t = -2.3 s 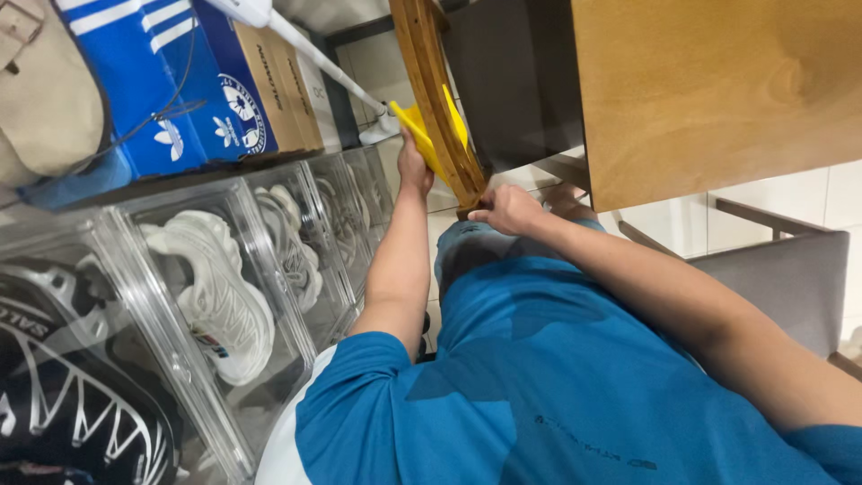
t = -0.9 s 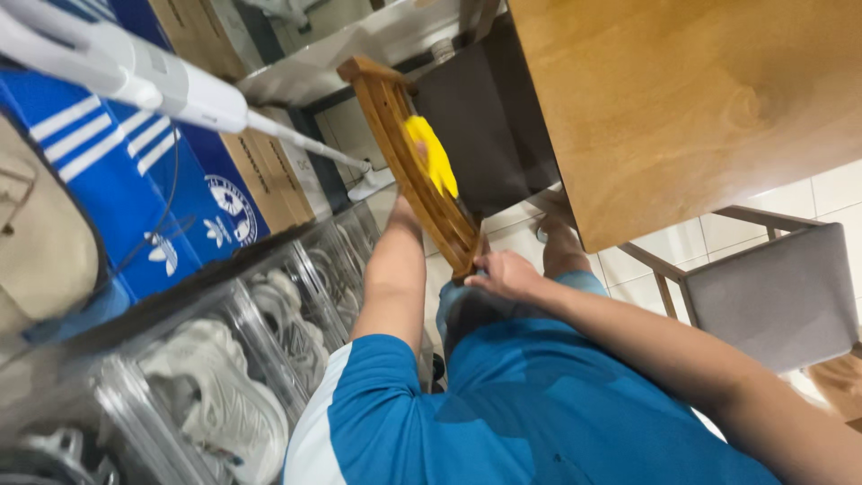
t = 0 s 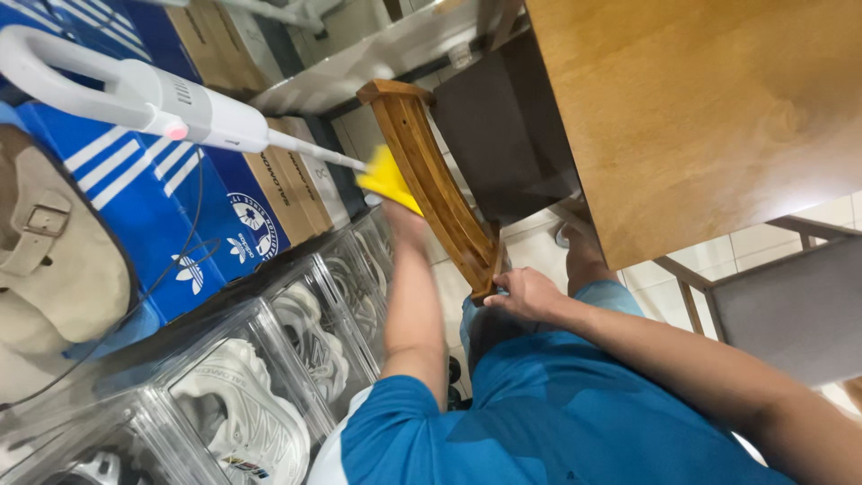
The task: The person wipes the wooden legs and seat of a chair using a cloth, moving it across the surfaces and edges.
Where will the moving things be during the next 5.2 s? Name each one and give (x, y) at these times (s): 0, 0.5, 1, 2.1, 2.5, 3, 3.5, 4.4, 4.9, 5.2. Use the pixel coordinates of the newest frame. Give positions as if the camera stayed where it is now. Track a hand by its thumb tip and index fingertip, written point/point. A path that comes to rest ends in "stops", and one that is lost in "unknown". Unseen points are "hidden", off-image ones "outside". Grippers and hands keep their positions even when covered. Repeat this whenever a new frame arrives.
yellow cloth: (387, 181) (328, 108) (374, 90) (416, 103) (427, 181) (441, 278) (493, 217) (449, 201) (462, 196) (463, 194)
wooden chair with gray padded seat: (485, 145) (488, 146) (492, 142) (481, 142) (486, 139) (495, 179) (506, 192) (539, 150) stops
left hand: (374, 160)/(389, 153) (394, 93)/(386, 85) (426, 79)/(424, 78) (391, 97)/(403, 94) (390, 142)/(403, 137) (431, 260)/(435, 245) (439, 246)/(444, 228) (444, 207)/(440, 200) (456, 199)/(448, 192) (452, 198)/(447, 192)
right hand: (488, 303)/(497, 283) (485, 303)/(497, 287) (489, 304)/(501, 284) (487, 302)/(498, 274) (483, 301)/(496, 277) (446, 287)/(464, 272) (442, 279)/(463, 263) (494, 208)/(501, 183) stops

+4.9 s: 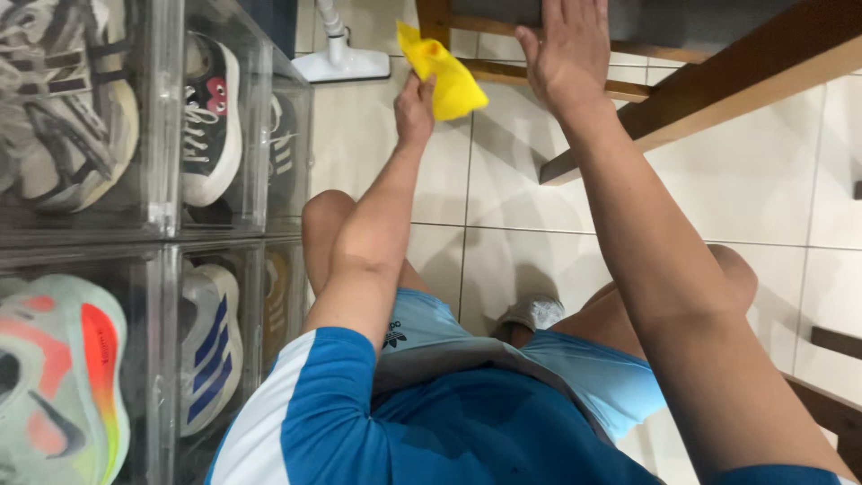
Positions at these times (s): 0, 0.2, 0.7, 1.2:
yellow cloth: (443, 75) (452, 34) (447, 54) (444, 94)
left hand: (432, 70)/(424, 55) (429, 24)/(425, 15) (436, 47)/(418, 22) (438, 86)/(426, 63)
right hand: (520, 31)/outside (509, 31)/outside (495, 30)/outside (494, 29)/outside

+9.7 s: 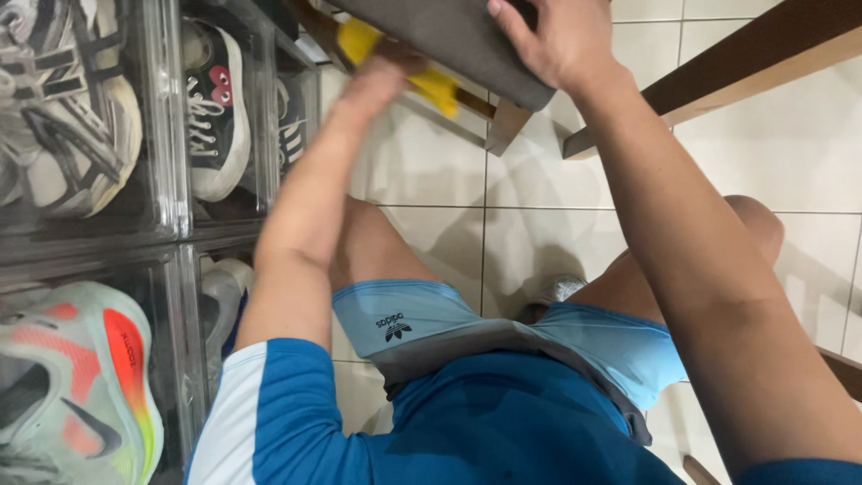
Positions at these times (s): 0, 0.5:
yellow cloth: (411, 74) (456, 93)
wooden chair with gray padded seat: (469, 24) (479, 38)
left hand: (414, 76)/(427, 56) (466, 113)/(483, 86)

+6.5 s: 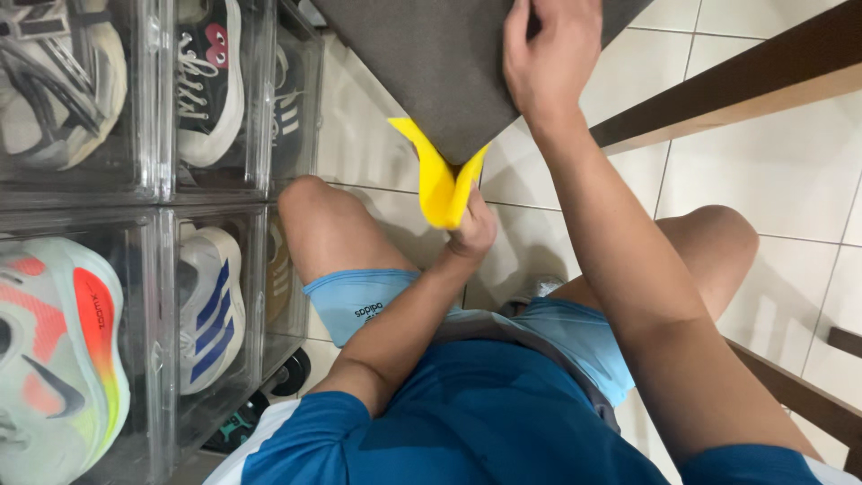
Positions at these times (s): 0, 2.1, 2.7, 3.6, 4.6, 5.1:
yellow cloth: (440, 182) (472, 190) (579, 115) (643, 83) (628, 81) (623, 82)
wooden chair with gray padded seat: (444, 54) hidden (435, 24) stops
left hand: (473, 181)/(452, 159) (472, 209)/(452, 180) (535, 104)/(538, 89) (591, 57)/(583, 37) (585, 69)/(577, 54) (592, 57)/(584, 32)

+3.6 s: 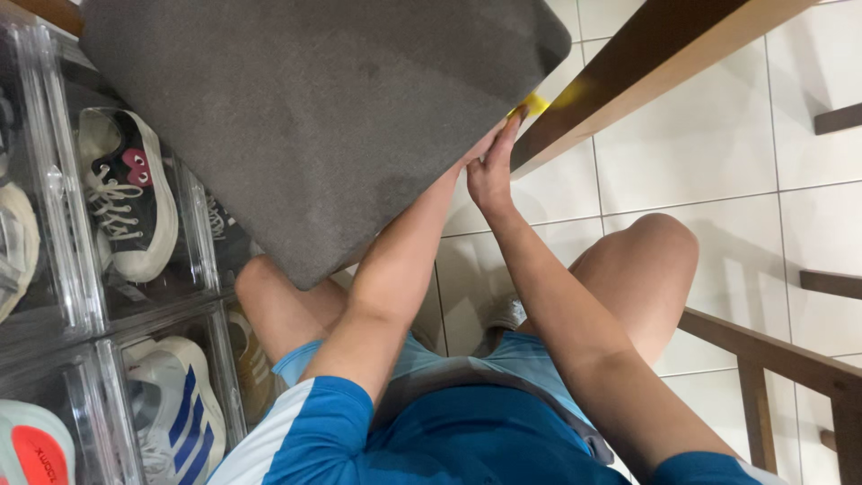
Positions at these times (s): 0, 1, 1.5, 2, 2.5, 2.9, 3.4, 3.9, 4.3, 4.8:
yellow cloth: (531, 106) (521, 105) (516, 108) (519, 106) (522, 104) (487, 148) (471, 190) (471, 177) (478, 172) (477, 172)
wooden chair with gray padded seat: (323, 101) (323, 101) (323, 101) (338, 93) (318, 108) (308, 128) (289, 150) stops
left hand: (477, 95)/(466, 80) (482, 103)/(471, 92) (485, 92)/(471, 72) (373, 259)/(368, 246) (282, 295)/(278, 263) (218, 298)/(227, 260) (424, 230)/(419, 208) (466, 189)/(459, 172) (481, 181)/(469, 162) (461, 176)/(463, 169)
right hand: (464, 142)/(521, 105) (497, 109)/(551, 71) (491, 92)/(556, 58) (551, 86)/(518, 79) (519, 109)/(525, 82) (474, 152)/(501, 121) (476, 185)/(494, 153) (467, 183)/(475, 145) (481, 174)/(472, 144) (469, 174)/(478, 151)

